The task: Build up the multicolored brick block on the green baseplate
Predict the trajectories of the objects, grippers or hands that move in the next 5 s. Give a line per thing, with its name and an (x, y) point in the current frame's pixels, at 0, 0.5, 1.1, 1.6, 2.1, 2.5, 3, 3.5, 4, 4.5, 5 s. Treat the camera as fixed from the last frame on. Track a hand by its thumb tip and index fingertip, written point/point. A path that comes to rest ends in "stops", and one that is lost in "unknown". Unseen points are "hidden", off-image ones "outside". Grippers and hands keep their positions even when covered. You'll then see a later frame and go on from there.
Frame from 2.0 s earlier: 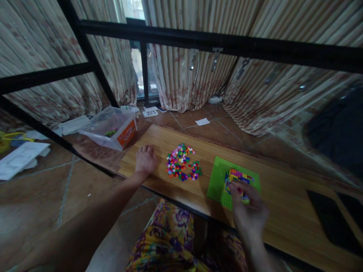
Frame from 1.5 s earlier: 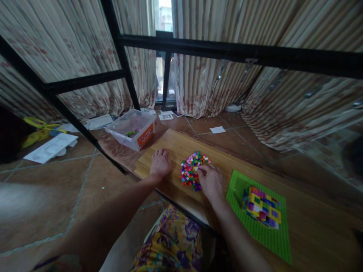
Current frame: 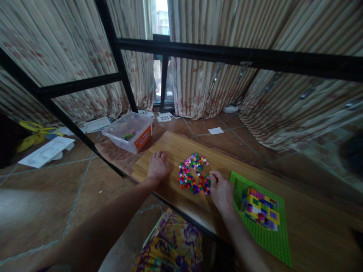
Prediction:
small pale pink brick: (210, 175) (203, 174) (212, 186) (266, 219) (261, 213) (257, 209) stops
right hand: (212, 176)/(207, 175) (206, 176)/(201, 176) (214, 186)/(210, 184) (266, 221)/(263, 217) (266, 212)/(258, 211) (262, 210)/(257, 211) (268, 211)/(267, 211) (265, 212)/(263, 212) (265, 213)/(264, 214) (204, 176)/(201, 176) (199, 176)/(196, 177)

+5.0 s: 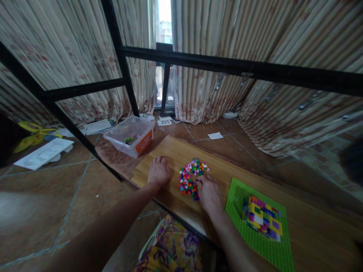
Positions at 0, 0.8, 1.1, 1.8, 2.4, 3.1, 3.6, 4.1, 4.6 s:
small purple brick: hidden hidden hidden hidden hidden (212, 237) outside outside (272, 236)
left hand: (167, 164)/(168, 160) (167, 163)/(168, 159) (167, 163)/(168, 160) (167, 163)/(167, 159) (167, 162)/(167, 158) (193, 208)/(188, 201) unknown
right hand: (200, 182)/(196, 182) (211, 187)/(208, 185) (204, 186)/(200, 185) (198, 183)/(195, 183) (199, 183)/(195, 184) (219, 245)/(211, 245) unknown

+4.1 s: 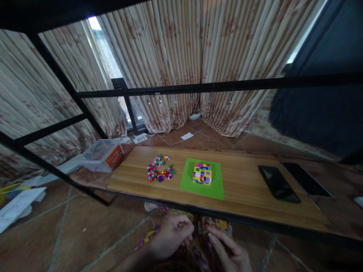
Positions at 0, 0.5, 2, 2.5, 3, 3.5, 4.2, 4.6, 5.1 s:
small purple brick: (209, 235) (203, 182) (196, 177) stops
small white brick: (169, 159) (169, 159) (169, 159) (169, 159) (169, 159) (166, 159) (164, 169) (202, 178) (197, 176)
left hand: (197, 226)/(192, 236) (186, 188)/(189, 187) (191, 190)/(193, 179) (164, 186)/(167, 185) (150, 179)/(153, 178) (161, 170)/(163, 170) (160, 172)/(163, 169) (185, 188)/(189, 180) (192, 187)/(196, 176)
right hand: (209, 239)/(206, 233) (205, 184)/(203, 183) (199, 179)/(198, 177) (183, 190)/(180, 186) (171, 162)/(170, 162) (167, 159)/(166, 161) (166, 170)/(165, 171) (205, 180)/(205, 179) (201, 179)/(199, 177)

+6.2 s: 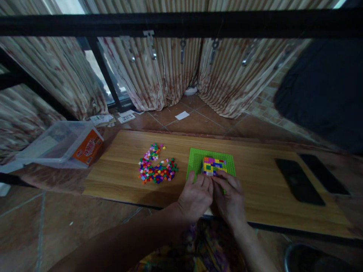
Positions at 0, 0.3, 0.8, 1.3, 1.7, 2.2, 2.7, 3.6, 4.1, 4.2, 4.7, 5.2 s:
small white brick: hidden hidden hidden (159, 165) (177, 195) (202, 201) (212, 178) stops
small orange brick: hidden hidden hidden hidden hidden (194, 210) (184, 201) (185, 203) (186, 202) (185, 203) (200, 201) (209, 204)
left hand: (210, 189)/(211, 179) (209, 189)/(210, 178) (158, 195)/(164, 184) (156, 185)/(157, 176) (176, 198)/(182, 199) (188, 210)/(193, 214) (183, 203)/(186, 206) (183, 204)/(185, 207) (184, 204)/(186, 207) (184, 203)/(186, 206) (200, 203)/(201, 208) (206, 203)/(208, 217)
right hand: (215, 182)/(211, 178) (216, 182)/(213, 176) (166, 165)/(162, 165) (159, 166)/(155, 167) (178, 197)/(175, 196) (204, 203)/(202, 202) (213, 180)/(212, 177) (215, 179)/(214, 178) (216, 182)/(211, 179) (216, 182)/(211, 178) (206, 214)/(199, 202) (212, 208)/(209, 204)

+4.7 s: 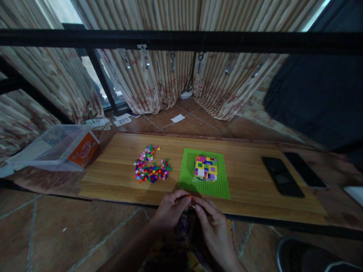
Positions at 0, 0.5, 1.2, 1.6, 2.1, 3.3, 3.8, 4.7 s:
small orange brick: (191, 197) (199, 200) (191, 194) (177, 188) (211, 174) (208, 175) (206, 175) hidden
left hand: (191, 199)/(192, 204) (196, 198)/(198, 212) (161, 192)/(164, 194) (152, 187)/(157, 183) (140, 175)/(141, 170) (137, 175)/(139, 172) stops
right hand: (196, 209)/(190, 198) (202, 203)/(199, 200) (193, 196)/(193, 194) (177, 190)/(175, 190) (213, 176)/(213, 176) (210, 175)/(209, 176) (210, 175)/(207, 175) (164, 179)/(161, 177)

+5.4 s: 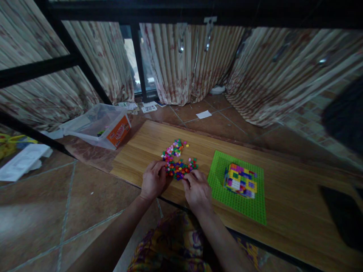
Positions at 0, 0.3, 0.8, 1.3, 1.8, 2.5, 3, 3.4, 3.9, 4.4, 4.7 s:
small red brick: hidden (183, 179) (214, 190) (243, 187) (242, 188) (240, 188) hidden hidden hidden hidden hidden
small pink brick: hidden hidden (190, 179) (190, 179) (190, 179) (190, 179) (190, 179) (190, 179) (189, 177) (235, 193) (252, 191)
right hand: (185, 179)/(182, 181) (186, 179)/(183, 180) (217, 197)/(211, 191) (249, 191)/(245, 187) (245, 191)/(243, 190) (245, 196)/(238, 189) (231, 203)/(227, 196) (199, 183)/(193, 178) (191, 178)/(187, 178) (238, 199)/(234, 195) (254, 192)/(250, 190)

